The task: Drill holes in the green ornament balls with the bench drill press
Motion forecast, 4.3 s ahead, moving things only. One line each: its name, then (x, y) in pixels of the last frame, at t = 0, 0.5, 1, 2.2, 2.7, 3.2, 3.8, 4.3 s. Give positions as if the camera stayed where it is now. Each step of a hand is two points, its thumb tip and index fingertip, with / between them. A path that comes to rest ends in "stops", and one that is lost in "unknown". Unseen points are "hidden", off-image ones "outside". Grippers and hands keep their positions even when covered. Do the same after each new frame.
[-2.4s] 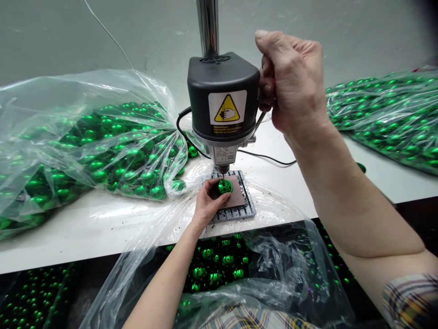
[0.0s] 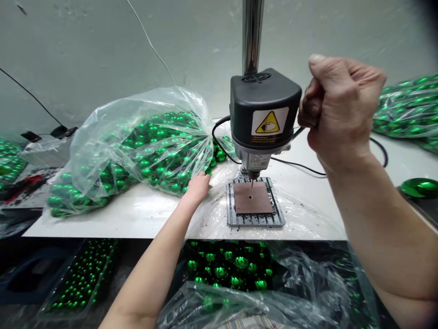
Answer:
drill press feed lever: (301, 130) (304, 128) (308, 127) (309, 128) (312, 127) (307, 128) (306, 148) (303, 154)
green ornament ball: (207, 180) (206, 175) (223, 181) (238, 189) (248, 190) (251, 192) stops
left hand: (209, 187)/(211, 184) (215, 178)/(211, 170) (218, 173)/(220, 174) (244, 188)/(234, 180) (256, 197)/(249, 182) (261, 198)/(250, 183) stops
right hand: (312, 66)/(315, 98) (317, 32)/(315, 97) (323, 27)/(318, 97) (325, 22)/(320, 98) (325, 20)/(323, 99) (314, 31)/(321, 95) (325, 110)/(328, 157) (316, 149)/(334, 180)

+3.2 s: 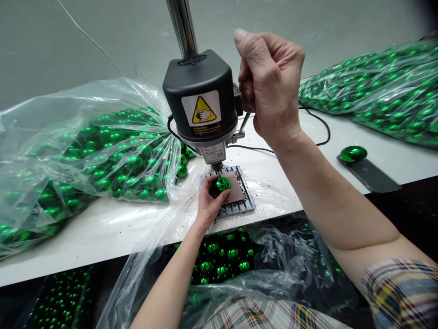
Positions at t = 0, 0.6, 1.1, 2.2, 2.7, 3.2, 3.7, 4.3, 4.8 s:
drill press feed lever: (247, 116) (244, 137) (246, 144) (242, 123) (242, 122) (246, 123) (250, 121) (249, 120) (243, 129)
green ornament ball: hidden hidden hidden (180, 162) (195, 177) (210, 185) (212, 185) (222, 185) (222, 186)
left hand: (230, 190)/(219, 177) (231, 192)/(219, 178) (231, 191)/(219, 178) (183, 174)/(187, 168) (187, 170)/(192, 167) (212, 184)/(206, 177) (216, 187)/(207, 177) (229, 189)/(222, 175) (230, 190)/(220, 177)
right hand: (227, 6)/(251, 80) (249, 95)/(266, 144) (253, 137)/(277, 165) (228, 44)/(243, 92) (234, 42)/(246, 93) outside/(247, 91) outside/(249, 93) outside/(252, 95) (235, 48)/(251, 110)

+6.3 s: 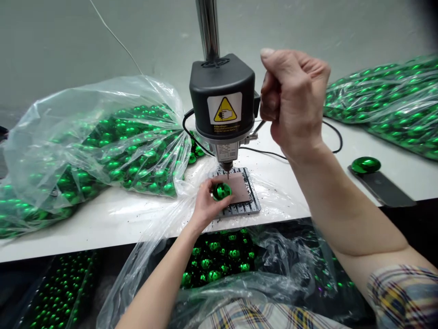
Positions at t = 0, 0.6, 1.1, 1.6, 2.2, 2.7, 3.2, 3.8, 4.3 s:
drill press feed lever: (262, 123) (260, 120) (260, 124) (263, 122) (266, 121) (264, 122) (261, 128) (263, 144) (260, 150)
green ornament ball: hidden hidden (203, 175) (217, 190) (226, 186) (229, 184) stops
left hand: (233, 199)/(224, 187) (194, 161)/(196, 154) (198, 172)/(201, 167) (225, 194)/(212, 180) (232, 192)/(229, 176) (236, 188)/(230, 174) (236, 191)/(227, 177) stops
right hand: (260, 36)/(269, 92) (254, 43)/(268, 96) (257, 51)/(265, 97) (260, 33)/(268, 98) (258, 29)/(271, 98) (257, 36)/(269, 97) (263, 60)/(271, 111) (273, 145)/(285, 175) (261, 175)/(272, 191)

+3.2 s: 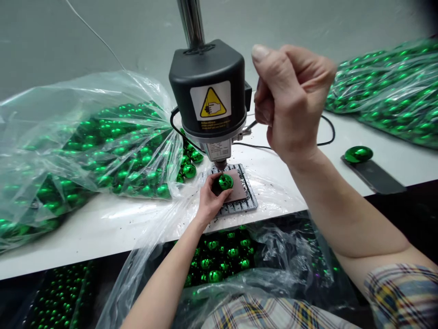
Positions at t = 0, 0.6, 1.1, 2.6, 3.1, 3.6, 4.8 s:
drill press feed lever: (253, 123) (256, 140) (254, 147) (254, 110) stops
green ornament ball: hidden hidden hidden (205, 181) (214, 184) (222, 186) (216, 178)
left hand: (232, 189)/(221, 175) (232, 189)/(222, 175) (232, 190)/(221, 176) (203, 179)/(201, 174) (217, 187)/(210, 175) (228, 189)/(221, 175) (218, 178)/(213, 169)
right hand: (251, 43)/(263, 104) (267, 142)/(281, 172) (255, 174)/(268, 190) (240, 17)/(252, 76) (245, 25)/(257, 73) (243, 24)/(254, 73) (249, 25)/(254, 74)

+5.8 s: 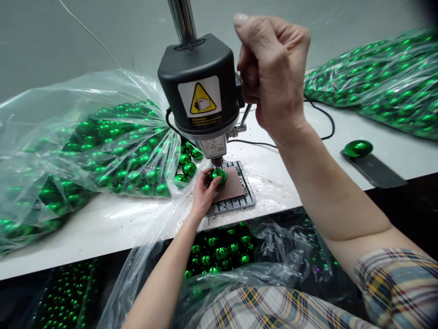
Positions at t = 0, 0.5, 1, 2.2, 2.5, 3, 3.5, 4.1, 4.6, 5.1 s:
drill press feed lever: (248, 109) (247, 108) (245, 126) (245, 114) (243, 114) (244, 113) (245, 114) (248, 112) (251, 112) (246, 120)
green ornament ball: (218, 177) (223, 180) (223, 181) (219, 196) hidden hidden hidden hidden hidden hidden
green ornament ball: hidden hidden hidden hidden hidden (186, 164) (204, 184) (215, 183) (221, 180) (222, 181)
left hand: (220, 177)/(215, 170) (230, 186)/(220, 172) (229, 187)/(220, 173) (230, 202)/(220, 193) (192, 172)/(192, 168) (191, 165)/(183, 154) (203, 183)/(199, 173) (223, 189)/(211, 175) (228, 185)/(217, 169) (230, 187)/(219, 174)
right hand: (239, 20)/(246, 70) (240, 18)/(247, 70) (245, 76)/(258, 130) (237, 31)/(248, 77) (226, 9)/(248, 80) (227, 19)/(249, 82) (226, 15)/(247, 82) outside/(250, 80) outside/(250, 80) (238, 31)/(252, 97)

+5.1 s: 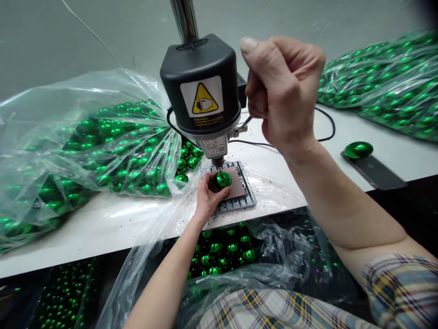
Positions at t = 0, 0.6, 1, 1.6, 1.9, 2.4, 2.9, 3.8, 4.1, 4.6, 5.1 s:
drill press feed lever: (248, 120) (250, 133) (250, 137) (247, 124) (248, 110) (247, 107) (247, 110) (249, 111) (249, 110) (249, 110) (248, 124)
green ornament ball: (222, 181) (223, 180) (223, 181) (222, 181) (223, 215) hidden hidden hidden hidden hidden hidden
green ornament ball: hidden hidden hidden hidden hidden (191, 156) (194, 180) (202, 179) (211, 179) (222, 180) (223, 180)
left hand: (230, 187)/(220, 174) (231, 187)/(221, 174) (230, 187)/(220, 174) (231, 187)/(221, 174) (226, 211)/(217, 197) (197, 161)/(195, 152) (186, 173)/(199, 175) (204, 178)/(197, 172) (216, 181)/(206, 174) (228, 186)/(218, 174) (228, 187)/(219, 174)
right hand: (241, 31)/(254, 97) (253, 113)/(265, 158) (255, 150)/(270, 176) (250, 85)/(257, 129) (226, 11)/(244, 70) (229, 17)/(251, 73) (228, 21)/(247, 73) (233, 21)/(246, 73) (239, 23)/(249, 72) (238, 23)/(250, 71) (248, 62)/(258, 125)

